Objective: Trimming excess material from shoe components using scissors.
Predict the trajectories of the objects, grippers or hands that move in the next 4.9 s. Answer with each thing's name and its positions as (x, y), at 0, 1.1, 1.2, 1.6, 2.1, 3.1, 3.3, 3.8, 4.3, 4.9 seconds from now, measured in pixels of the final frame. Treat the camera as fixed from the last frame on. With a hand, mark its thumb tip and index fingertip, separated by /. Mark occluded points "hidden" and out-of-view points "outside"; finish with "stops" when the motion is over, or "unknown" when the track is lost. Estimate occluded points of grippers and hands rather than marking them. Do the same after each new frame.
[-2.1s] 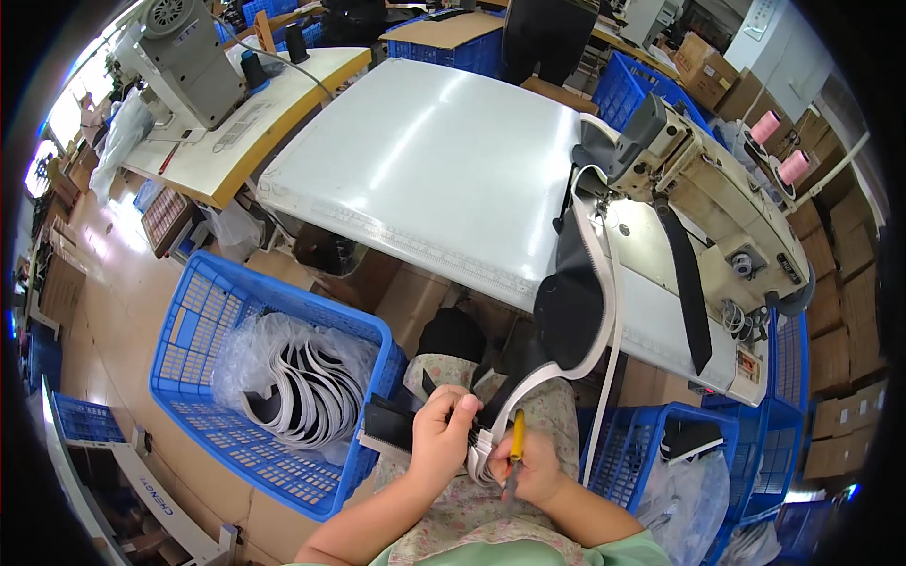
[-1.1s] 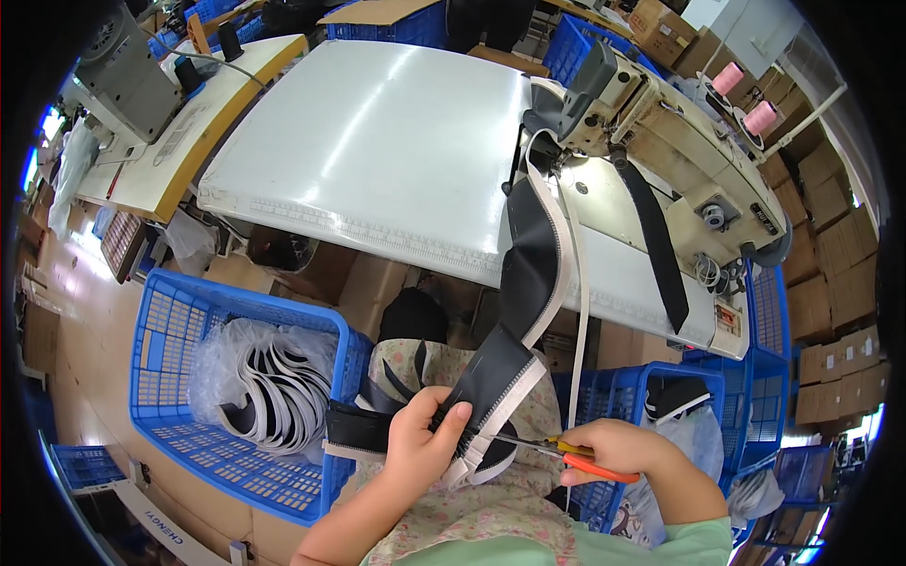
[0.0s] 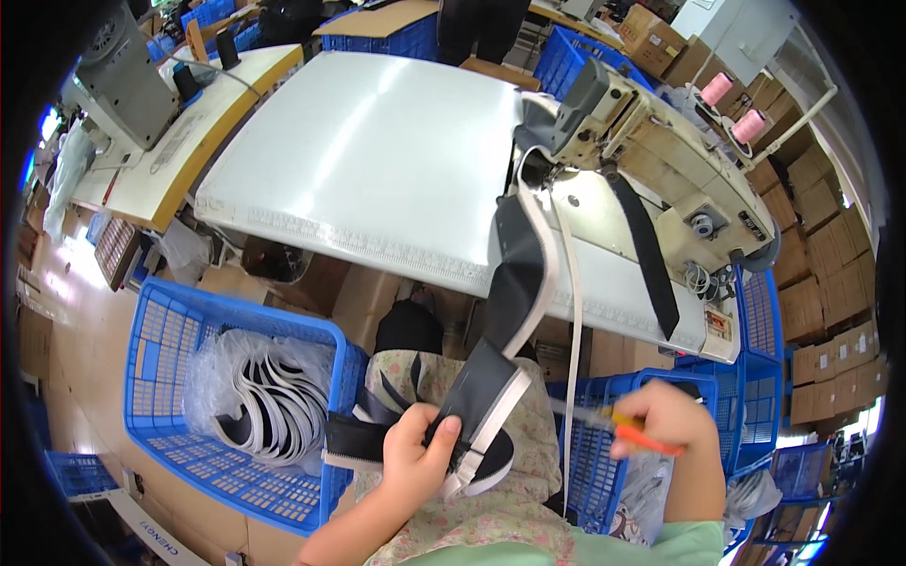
scissors with orange and yellow handles: (614, 423) (471, 431) (473, 442) (470, 464) (569, 450) (622, 379) (560, 218) (449, 226) (451, 482) (455, 492)
stack of black shoe pieces with white trim: (432, 447) (407, 444) (409, 444) (416, 439) (426, 441) (429, 444) (430, 455) (420, 463) (421, 422) (425, 436)
chain of black shoe pieces joined by white binding: (522, 266) (528, 262) (520, 269) (526, 269) (522, 264) (512, 258) (507, 250) (497, 169) (516, 268) (518, 275)
left hand: (456, 422)/(443, 427) (398, 405)/(408, 428) (405, 405)/(413, 426) (438, 393)/(447, 403) (447, 402)/(443, 411) (436, 413)/(429, 424) (422, 418)/(420, 431) (420, 436)/(424, 457) (402, 384)/(426, 401) (435, 405)/(432, 399)
right hand: (605, 453)/(625, 435) (453, 447)/(456, 426) (461, 463)/(460, 444) (465, 467)/(469, 450) (566, 490)/(587, 453) (602, 407)/(623, 398) (542, 235)/(563, 235) (444, 256)/(456, 241) (459, 471)/(455, 459) (465, 481)/(479, 468)

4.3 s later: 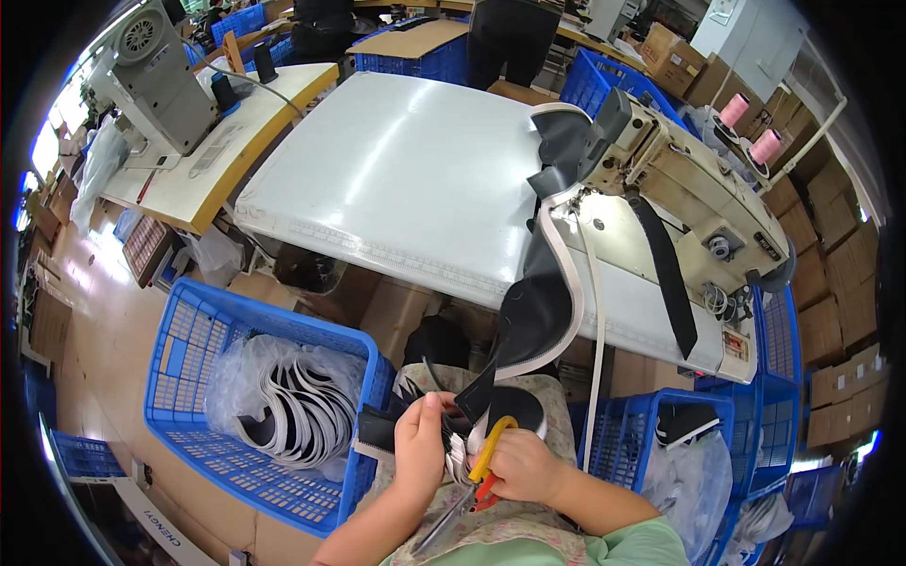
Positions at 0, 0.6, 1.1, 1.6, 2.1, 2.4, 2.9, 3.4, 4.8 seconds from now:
scissors with orange and yellow handles: (473, 488) (476, 497) (573, 478) (552, 469) (593, 463) (589, 272) (469, 181) (457, 477) (554, 458)
stack of black shoe pieces with white trim: (449, 430) (452, 443) (465, 446) (464, 445) (464, 445) (461, 451) (449, 463) (441, 433) (469, 438)
chain of black shoe pieces joined by white binding: (544, 290) (545, 296) (541, 301) (542, 300) (540, 299) (535, 292) (484, 250) (529, 281) (543, 296)
left hand: (433, 394)/(455, 411) (464, 413)/(461, 409) (466, 416)/(474, 417) (469, 419)/(474, 421) (459, 418)/(464, 425) (457, 424)/(461, 435) (439, 440)/(444, 462) (413, 401)/(436, 429) (470, 411)/(477, 418)
right hand: (480, 478)/(479, 466) (486, 488)/(501, 475) (573, 504)/(566, 493) (553, 491)/(558, 488) (593, 488)/(601, 474) (572, 290)/(597, 291) (468, 219)/(482, 210) (471, 468)/(478, 455) (556, 483)/(557, 478)

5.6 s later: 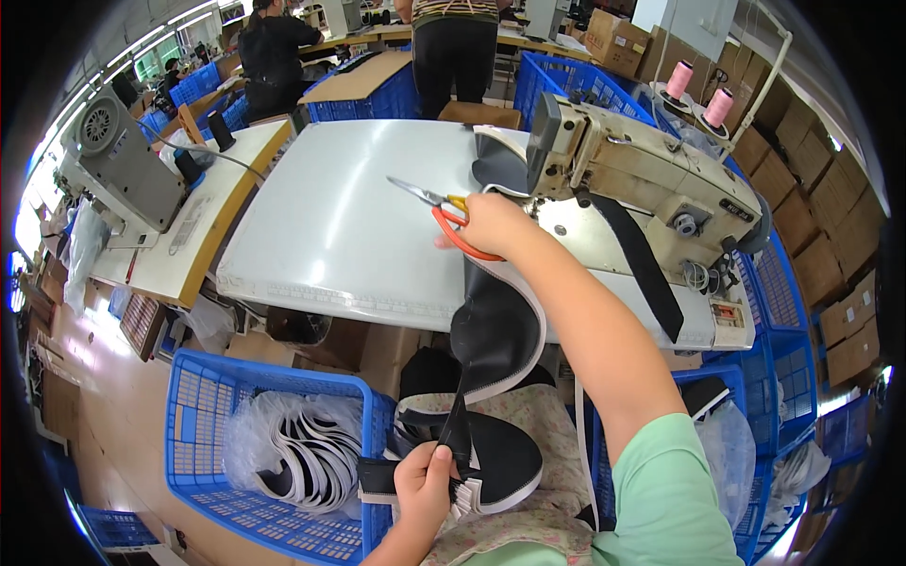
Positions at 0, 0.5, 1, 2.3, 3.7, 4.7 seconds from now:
scissors with orange and yellow handles: (444, 207) (475, 360) (472, 514) (582, 479) (581, 303) (487, 503)
stack of black shoe pieces with white trim: (460, 463) (450, 471) (433, 458) (445, 462) (447, 468) (436, 466)
chain of black shoe pieces joined by white binding: (497, 297) (483, 243) (496, 311) (508, 316) (492, 310) (513, 303)
left hand: (442, 449)/(455, 458) (434, 456)/(444, 478) (410, 430)/(428, 453) (475, 444)/(469, 456) (457, 458)/(452, 473) (426, 430)/(438, 457)
right hand: (450, 235)/(478, 223) (464, 368)/(472, 352) (486, 504)/(481, 491) (584, 514)/(611, 484) (556, 340)/(583, 333) (486, 494)/(483, 482)

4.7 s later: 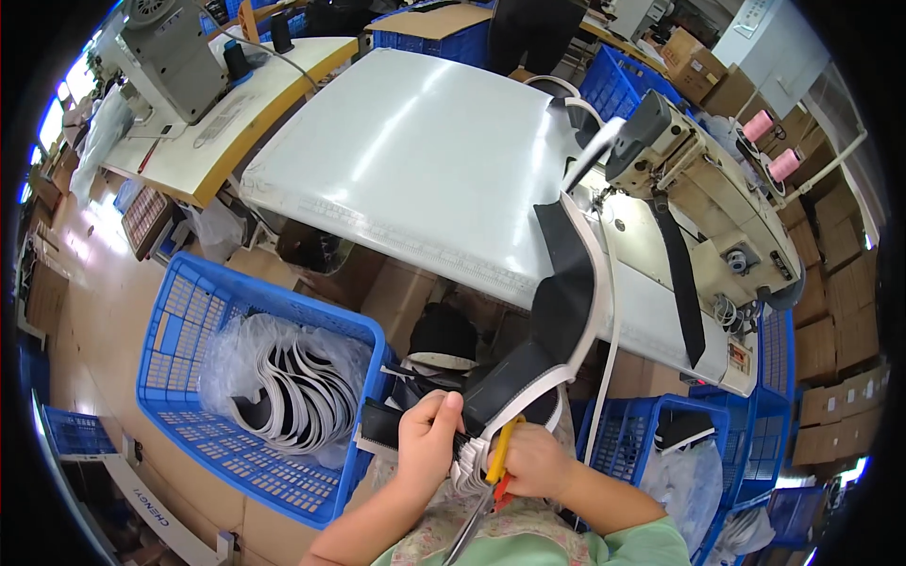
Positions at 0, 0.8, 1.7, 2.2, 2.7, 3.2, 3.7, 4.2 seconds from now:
scissors with orange and yellow handles: (493, 485) (592, 477) (590, 483) (558, 201) (491, 437) (479, 501) (595, 482) (575, 481)
chain of black shoe pieces joined by white binding: (573, 283) (568, 290) (565, 287) (547, 253) (565, 256) (564, 301) stops
left hand: (452, 395)/(455, 427) (488, 414)/(479, 436) (488, 421)/(476, 441) (448, 425)/(449, 445) (434, 409)/(442, 438) (455, 408)/(462, 428) (487, 423)/(480, 441) (488, 428)/(482, 444)
right hand: (491, 475)/(495, 462) (592, 510)/(609, 481) (587, 509)/(631, 490) (549, 226)/(565, 226) (492, 426)/(501, 418) (496, 488)/(502, 477) (592, 510)/(601, 489) (573, 507)/(592, 496)

